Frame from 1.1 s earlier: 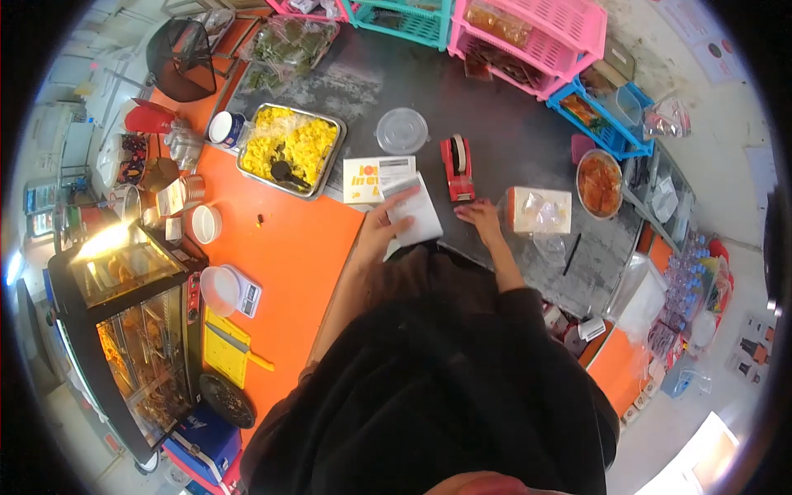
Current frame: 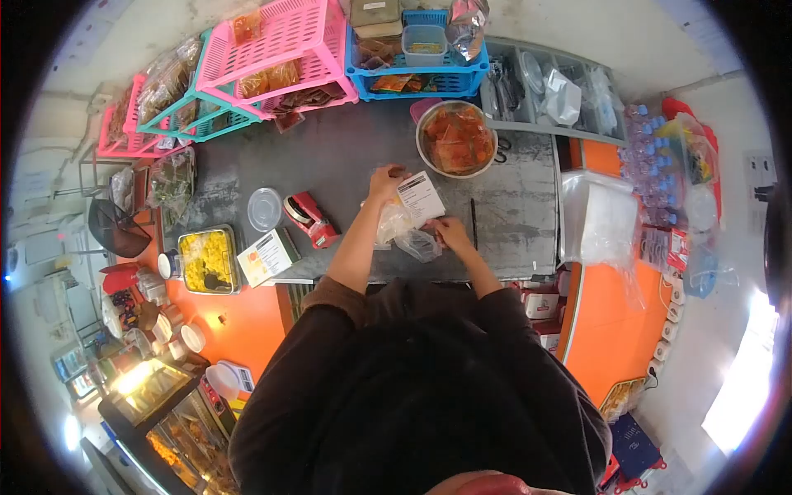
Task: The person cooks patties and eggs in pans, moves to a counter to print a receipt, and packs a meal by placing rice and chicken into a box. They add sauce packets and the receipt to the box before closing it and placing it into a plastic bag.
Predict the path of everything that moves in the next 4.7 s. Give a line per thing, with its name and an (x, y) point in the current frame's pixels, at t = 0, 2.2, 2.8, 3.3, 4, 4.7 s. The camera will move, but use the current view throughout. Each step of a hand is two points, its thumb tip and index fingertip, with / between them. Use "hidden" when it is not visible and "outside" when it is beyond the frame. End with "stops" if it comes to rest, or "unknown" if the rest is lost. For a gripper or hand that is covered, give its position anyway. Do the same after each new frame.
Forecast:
closed yellow and white meal box: (391, 219) (679, 450) (622, 340) (629, 339) stops
clear plastic bag: (418, 243) (670, 461) (629, 342) (636, 328) stops

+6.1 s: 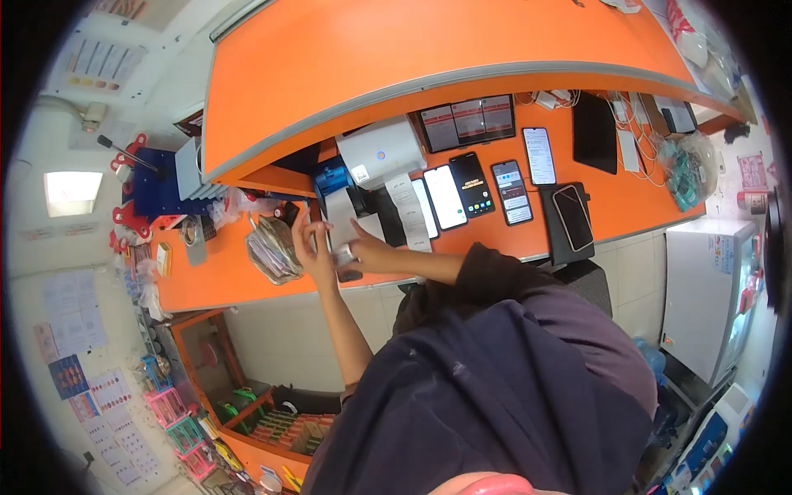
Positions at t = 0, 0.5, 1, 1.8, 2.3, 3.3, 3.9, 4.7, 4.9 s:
white order receipt with black header: (339, 223) (405, 246) (395, 313) (357, 228) (333, 329) (391, 390) (393, 394) hidden hidden
white receipt with QR code: hidden hidden (446, 294) (458, 80) outside hidden hidden hidden hidden
folding takeout box with white interior: hidden hidden hidden hidden hidden (421, 253) (411, 287) (288, 477) (286, 481)
left hand: (319, 226)/(308, 214) (392, 255)/(392, 239) (408, 281)/(409, 280) (341, 196)/(346, 198) (336, 332)/(327, 313) (401, 391)/(397, 389) (396, 391)/(396, 385) outside/(293, 490) (285, 494)/(291, 492)
right hand: (349, 270)/(347, 257) (416, 210)/(412, 204) (420, 297)/(419, 281) (441, 24)/(440, 19) outside (415, 255)/(421, 258) (397, 297)/(407, 292) (272, 466)/(278, 460) (274, 454)/(281, 450)

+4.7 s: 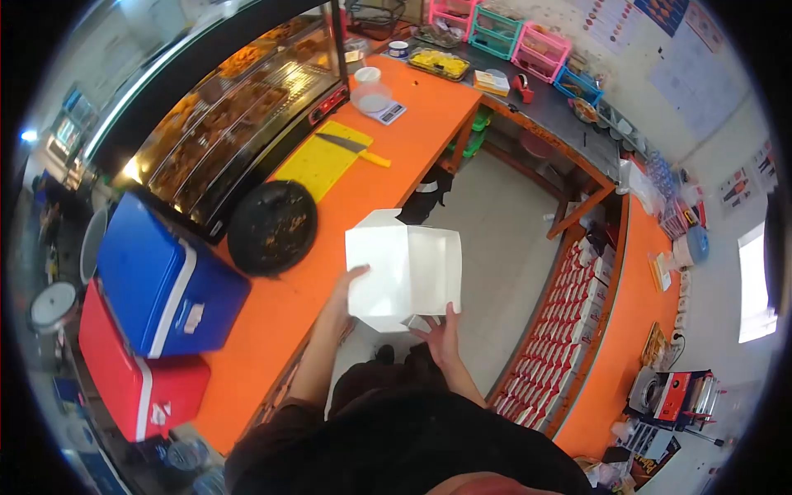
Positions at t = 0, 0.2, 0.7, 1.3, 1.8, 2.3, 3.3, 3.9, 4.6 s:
white order receipt with black header: hidden hidden hidden (455, 59) (485, 54) (471, 78) (412, 165) (280, 201) (176, 295)
folding takeout box with white interior: (403, 272) (386, 216) (358, 172) (351, 167) stops
left hand: (362, 263)/(374, 261) (364, 193)/(359, 202) (338, 151)/(330, 155) (456, 66)/(456, 55) (491, 59)/(484, 52) (475, 77)/(465, 75) (418, 159)/(419, 164) (289, 193)/(283, 191) (189, 294)/(174, 289)
right hand: (454, 304)/(444, 295) (450, 276)/(442, 277) (496, 177)/(490, 183) (512, 111)/(507, 113) (502, 41)/(504, 43) (476, 29)/(472, 28) (415, 150)/(404, 155) (259, 156)/(236, 184) (177, 205)/(169, 208)

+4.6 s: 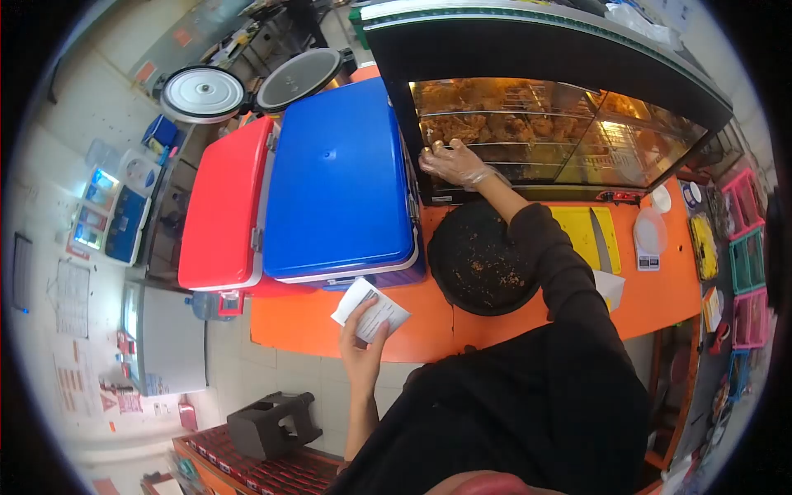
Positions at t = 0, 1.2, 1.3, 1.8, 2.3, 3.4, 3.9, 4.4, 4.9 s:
white order receipt with black header: (370, 311) (373, 189) (373, 188) (370, 193) (367, 194) (363, 190) (377, 193) (379, 194) (373, 196)
sliding glass door of the food warmer: (501, 130) (623, 147) stops
long fried chicken piece: hidden hidden hidden (454, 136) (474, 244) (439, 135) hidden hidden hidden
fried chicken piece: hidden hidden hidden hidden hidden hidden (475, 232) (479, 250) (479, 250)
left hand: (387, 325)/(373, 302) (381, 208)/(367, 169) (381, 208)/(367, 169) (380, 211)/(365, 173) (378, 208)/(358, 173) (381, 219)/(357, 168) (388, 234)/(372, 171) (391, 230)/(377, 169) (378, 217)/(372, 172)
right hand: (437, 165)/(425, 159) (467, 125)/(483, 125) (456, 125)/(473, 122) (463, 150)/(455, 125) (482, 245)/(480, 241) (427, 135)/(440, 129) (484, 232)/(483, 224) (518, 245)/(517, 218) (498, 223)/(512, 218)

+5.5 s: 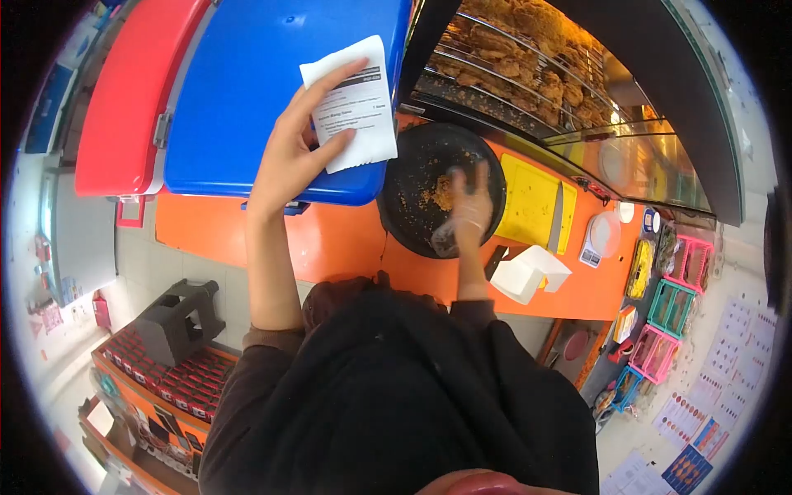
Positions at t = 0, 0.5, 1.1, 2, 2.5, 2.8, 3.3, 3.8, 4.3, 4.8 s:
white order receipt with black header: (351, 104) (347, 106) (347, 110) (448, 102) (451, 112) (462, 121) (465, 116) hidden hidden hidden
fried chicken piece: (443, 193) (443, 193) (443, 193) (443, 193) (451, 192) (509, 256) (530, 277) stops
black stone pestle: (460, 171) (444, 182) (463, 158) (486, 201) (481, 189) stops
blue cooler lid: (282, 87) (282, 87) (282, 87) (282, 87) (282, 87) (282, 87) (282, 87) (127, 75) (155, 61) (146, 15)
left hand: (348, 135)/(360, 69) (351, 138)/(357, 71) (344, 124)/(367, 102) (418, 146)/(449, 125) (429, 152)/(458, 133) (438, 159)/(470, 141) (440, 164)/(475, 118) unknown
right hand: (457, 174)/(483, 168) (449, 180)/(461, 165) (450, 164)/(466, 144) (493, 199)/(503, 198) (426, 196)/(445, 176) (504, 250)/(524, 242) (538, 277)/(542, 274) (297, 74)/(292, 70) (318, 61)/(321, 48) (340, 65)/(348, 54)

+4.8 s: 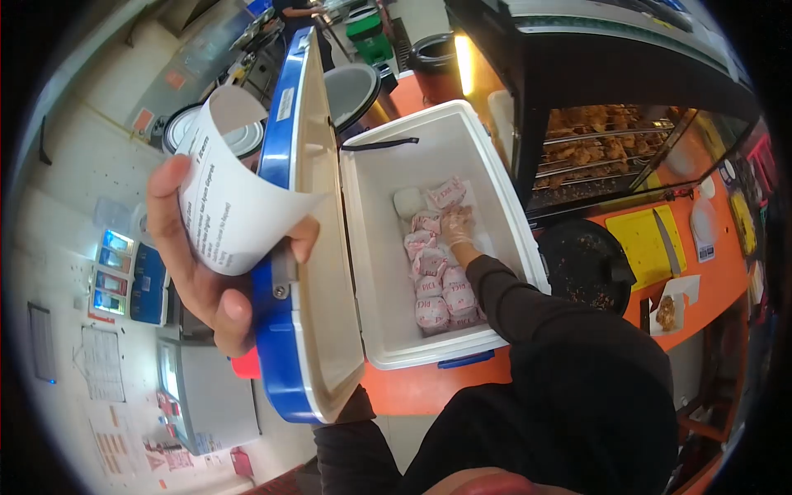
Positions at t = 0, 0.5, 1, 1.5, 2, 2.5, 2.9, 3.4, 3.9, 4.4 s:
white order receipt with black header: (235, 192) (316, 171) (613, 230) (609, 278) (605, 298) (603, 309) (677, 318) (732, 322) hidden hidden
folding takeout box with white interior: (671, 307) (671, 307) (671, 307) (671, 307) (671, 307) (662, 300) (677, 303) (748, 290) hidden hidden
sliding glass door of the food warmer: (693, 148) (693, 148) (693, 148) (705, 172) (589, 138) (613, 145) (613, 145) (613, 145) hidden hidden
fried chicken piece: (666, 313) (666, 313) (666, 313) (666, 313) (666, 313) (662, 310) (677, 309) (746, 301) hidden hidden
blue cooler lid: (303, 229) (335, 218) (448, 258) stops
paper-wrapped rice portion: (455, 223) (437, 198) (675, 308) (649, 307) (649, 307) (643, 306) (661, 308) (739, 292) hidden hidden
left hand: (238, 297)/(167, 144) (322, 269)/(248, 109) (609, 258)/(617, 218) (686, 248)/(685, 238) (618, 165)/(608, 152) (612, 312)/(603, 312) (638, 302)/(632, 301) (731, 289)/(725, 284) unknown
right hand: (448, 216)/(449, 203) (446, 186)/(431, 193) (678, 323)/(685, 307) (682, 335)/(682, 329) (673, 449)/(675, 447) (670, 461)/(667, 464) (742, 379)/(740, 377) unknown

